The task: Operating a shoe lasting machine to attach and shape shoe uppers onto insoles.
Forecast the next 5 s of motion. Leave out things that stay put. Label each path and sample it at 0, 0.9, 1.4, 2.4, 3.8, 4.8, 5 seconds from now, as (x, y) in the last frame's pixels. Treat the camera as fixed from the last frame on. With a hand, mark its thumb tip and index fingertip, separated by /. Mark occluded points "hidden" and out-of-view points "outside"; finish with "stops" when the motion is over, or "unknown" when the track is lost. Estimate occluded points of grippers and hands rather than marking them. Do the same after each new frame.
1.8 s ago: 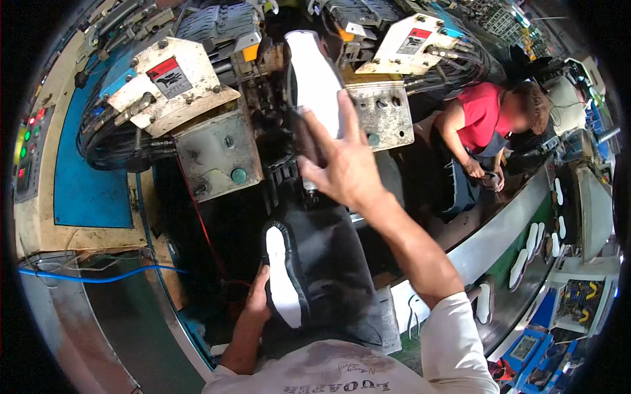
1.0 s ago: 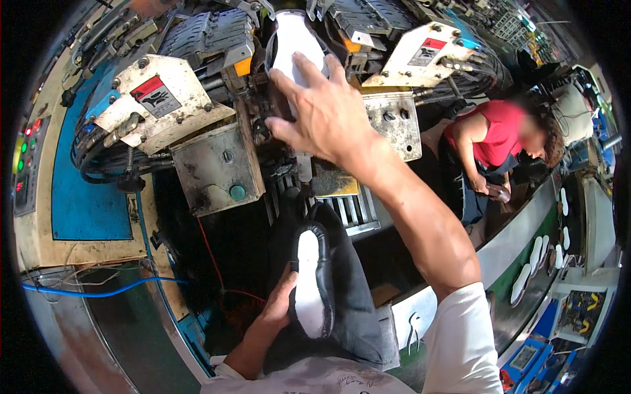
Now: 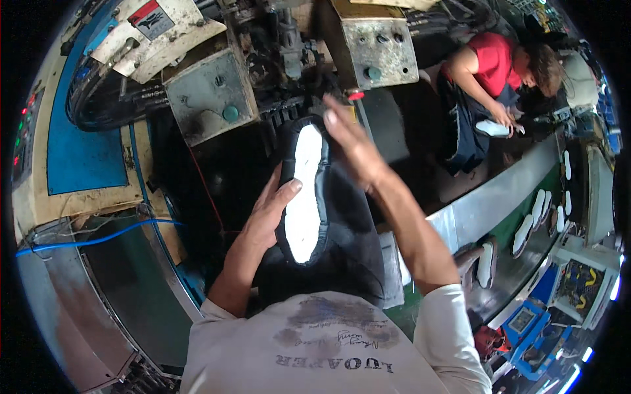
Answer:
black shoe with white insole: (305, 192) (183, 256) hidden hidden hidden hidden hidden
brown loafer with white insole: outside (297, 50) stops
brown loafer with white insole: hidden hidden (451, 268) (464, 273) (347, 260) (355, 255) (356, 253)
left hand: (297, 181)/(294, 161) (186, 259)/(183, 249) (204, 213)/(204, 200) (336, 218)/(340, 206) (333, 200)/(334, 183) (353, 206)/(353, 184) (326, 197)/(349, 180)
right hand: (325, 114)/(326, 99) (273, 260)/(268, 243) (415, 244)/(416, 235) (473, 259)/(478, 258) (338, 226)/(356, 193) (361, 215)/(367, 194) (382, 209)/(362, 191)

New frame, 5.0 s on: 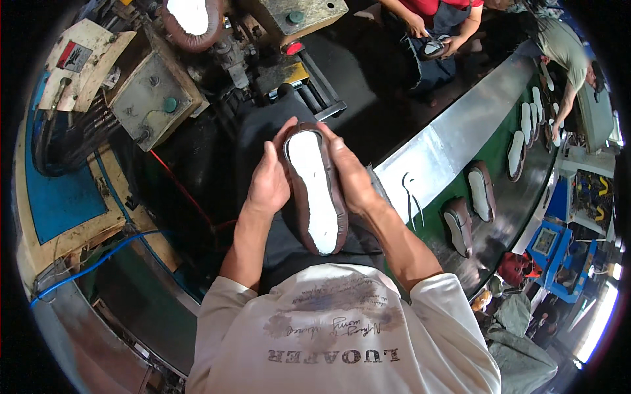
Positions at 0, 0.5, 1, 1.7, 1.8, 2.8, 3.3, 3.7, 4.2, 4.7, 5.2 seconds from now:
brown loafer with white insole: (190, 16) (190, 16) (190, 16) (190, 16) (190, 16) outside (123, 112) (144, 108) (165, 93) (155, 100) (263, 125)
brown loafer with white insole: (315, 189) (318, 194) (293, 177) (251, 184) (251, 184) outside outside outside outside outside outside
left hand: (269, 141)/(294, 120) (300, 154)/(294, 134) (280, 148)/(265, 132) (240, 157)/(209, 145) (236, 158)/(211, 145) (164, 13)/(178, 1) (140, 175)/(110, 125) (156, 175)/(127, 123) (184, 142)/(141, 106) (176, 137)/(146, 106) (272, 188)/(233, 133)
right hand: (337, 136)/(315, 128) (327, 158)/(329, 137) (304, 241)/(297, 201) (286, 232)/(257, 217) (287, 230)/(258, 216) (295, 81)/(274, 27) (200, 35)/(182, 3) (183, 32)/outside outside (193, 62)/(198, 46) (256, 160)/(273, 122)

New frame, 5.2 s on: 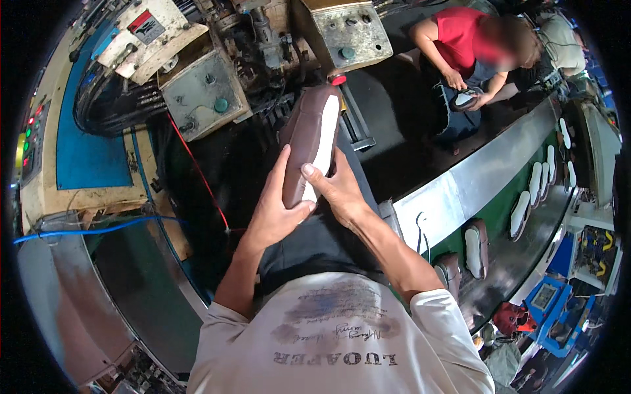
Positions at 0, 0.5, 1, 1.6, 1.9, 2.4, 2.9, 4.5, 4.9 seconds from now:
brown loafer with white insole: (312, 144) (305, 205) (331, 191) (333, 197) (339, 201) (341, 204) (338, 205) (144, 281) (144, 281)
brown loafer with white insole: outside outside outside outside outside outside outside outside (262, 9)
metal lasting pliers: (422, 232) (422, 233) (427, 241) (380, 183) (379, 184) (402, 178) (367, 187) (367, 173) (375, 174)
left hand: (307, 200)/(283, 145) (318, 177)/(326, 140) (340, 157)/(333, 144) (347, 188)/(338, 158) (350, 195)/(337, 158) (357, 178)/(349, 171) (345, 215)/(340, 177) (181, 210)/(181, 203) (243, 11)/(250, 8)
right hand: (301, 172)/(317, 144) (414, 242)/(433, 234) (424, 249)/(417, 253) (382, 205)/(387, 214) (383, 205)/(391, 211) (397, 196)/(400, 201) (381, 209)/(385, 197) (357, 183)/(353, 190) (358, 186)/(355, 194)

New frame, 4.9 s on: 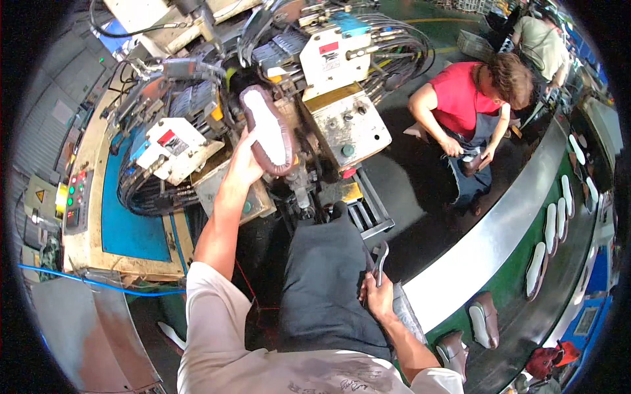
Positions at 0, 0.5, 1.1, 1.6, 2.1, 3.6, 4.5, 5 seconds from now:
brown loafer with white insole: (267, 129) (313, 219) (352, 310) (225, 313) (174, 327) (168, 317) stops
brown loafer with white insole: (453, 354) (453, 354) hidden hidden hidden (376, 286) (325, 308) (329, 305)
metal lasting pliers: (380, 264) (430, 293) hidden hidden hidden (432, 303) stops
left hand: (255, 126)/(262, 119) (313, 266)/(292, 215) (344, 337)/(349, 317) (270, 322)/(245, 297) (206, 314)/(194, 308) (354, 296)/(362, 268) (327, 278)/(331, 251) (325, 281)/(336, 257)
right hand: (368, 274)/(366, 281) (423, 309)/(433, 301) (382, 297)/(364, 279) (343, 239)/(340, 229) (399, 251)/(398, 244) (401, 285)/(391, 272) (323, 290)/(336, 254) (341, 290)/(348, 246)

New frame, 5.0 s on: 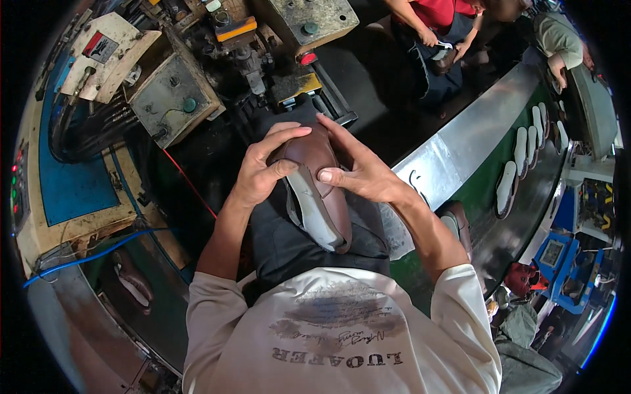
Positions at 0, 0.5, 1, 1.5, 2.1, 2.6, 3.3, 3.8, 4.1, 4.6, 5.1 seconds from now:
brown loafer with white insole: (315, 189) (331, 190) (337, 188) (332, 184) (310, 173) (311, 173) (310, 174) (307, 175) (308, 174) (308, 176) (273, 200)
metal lasting pliers: (415, 185) (415, 185) (415, 185) (418, 193) (429, 187) (327, 165) (335, 166) (331, 178) (321, 202) (322, 184) (358, 165)
left hand: (298, 166)/(307, 133) (322, 142)/(324, 125) (326, 149)/(319, 129) (329, 195)/(323, 171) (299, 188)/(285, 163) (312, 184)/(283, 159) (309, 157)/(288, 155) (288, 177)/(286, 162) (293, 184)/(289, 163) (311, 201)/(283, 171) (234, 204)/(234, 152)
right hand: (322, 173)/(320, 119) (318, 156)/(323, 123) (329, 150)/(333, 124) (420, 209)/(433, 198) (425, 195)/(417, 203) (344, 178)/(350, 175) (349, 179)/(361, 178) (352, 189)/(356, 178) (350, 208)/(345, 185) (336, 199)/(348, 198) (366, 184)/(373, 191)

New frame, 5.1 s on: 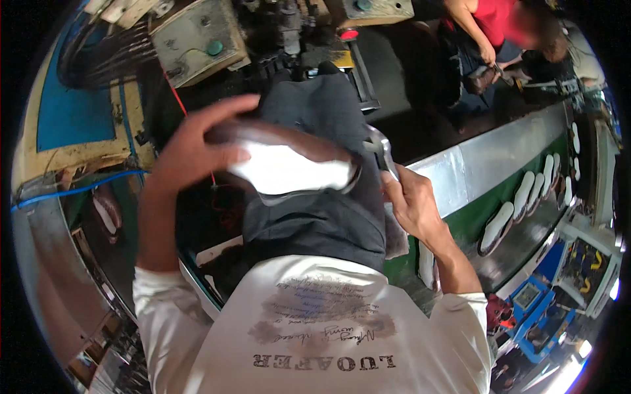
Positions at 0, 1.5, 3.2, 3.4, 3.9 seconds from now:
brown loafer with white insole: (286, 164) (344, 154) (337, 157) stops
metal lasting pliers: (383, 153) (363, 154) (366, 135) (349, 145) (406, 180)
left hand: (242, 159)/(256, 103) (332, 170)/(318, 135) (342, 164)/(333, 124) stops
right hand: (385, 174)/(389, 184) (375, 171)/(381, 164) (379, 160)/(388, 149) (372, 168)/(381, 156) (401, 197)/(412, 196)

